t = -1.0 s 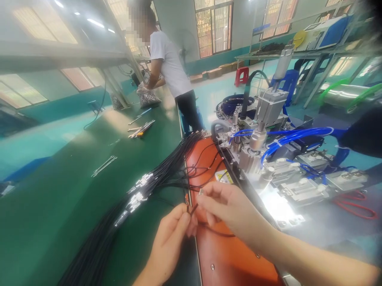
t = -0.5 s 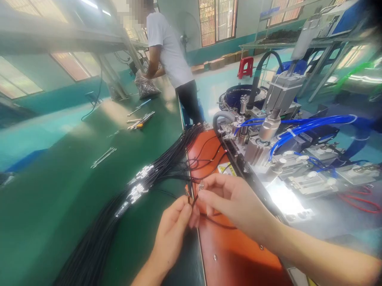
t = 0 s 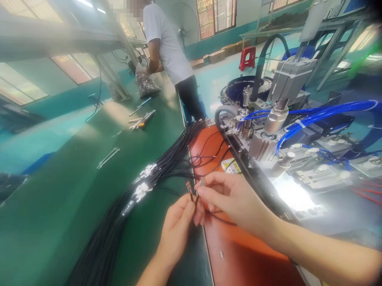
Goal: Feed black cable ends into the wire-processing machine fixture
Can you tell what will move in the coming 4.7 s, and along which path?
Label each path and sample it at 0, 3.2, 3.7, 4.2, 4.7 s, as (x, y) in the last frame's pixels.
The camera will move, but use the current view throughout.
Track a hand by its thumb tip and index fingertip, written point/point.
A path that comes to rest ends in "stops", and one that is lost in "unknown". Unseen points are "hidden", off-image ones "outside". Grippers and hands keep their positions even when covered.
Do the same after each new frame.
left hand: (193, 200)/(201, 215) outside unknown

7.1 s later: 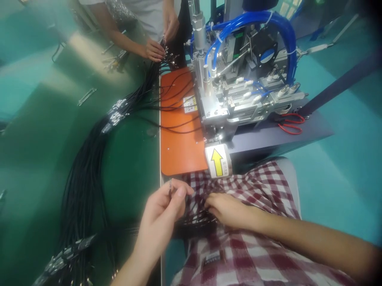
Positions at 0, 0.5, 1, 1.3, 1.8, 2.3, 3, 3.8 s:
black cable with stripped end: (171, 191) (191, 193) (188, 185) (181, 186) (179, 189) (180, 188) (164, 188) (180, 195)
left hand: (184, 187)/(189, 195) (199, 193)/(208, 198) (190, 190)/(186, 202) (181, 191)/(185, 200) (182, 191)/(184, 200) (181, 193)/(186, 201) (167, 194)/(170, 197) (188, 201)/(189, 206)
right hand: (211, 207)/(206, 209) (216, 205)/(209, 208) (200, 190)/(193, 175) (195, 179)/(183, 170) (196, 179)/(186, 177) (200, 186)/(183, 177) (207, 213)/(196, 207) (191, 199)/(184, 188)

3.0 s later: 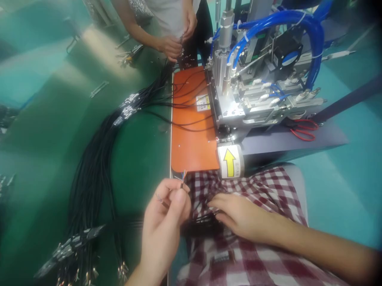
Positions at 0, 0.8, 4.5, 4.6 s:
bundle of black cables: (137, 224) (137, 224) (139, 259) (155, 252)
black cable with stripped end: (182, 183) (197, 191) hidden hidden
left hand: (186, 189)/(186, 192) (205, 197)/(204, 203) outside outside/(101, 278)
right hand: (217, 213)/(205, 206) (209, 196)/(203, 184) (213, 283)/(183, 237) (210, 273)/(180, 235)

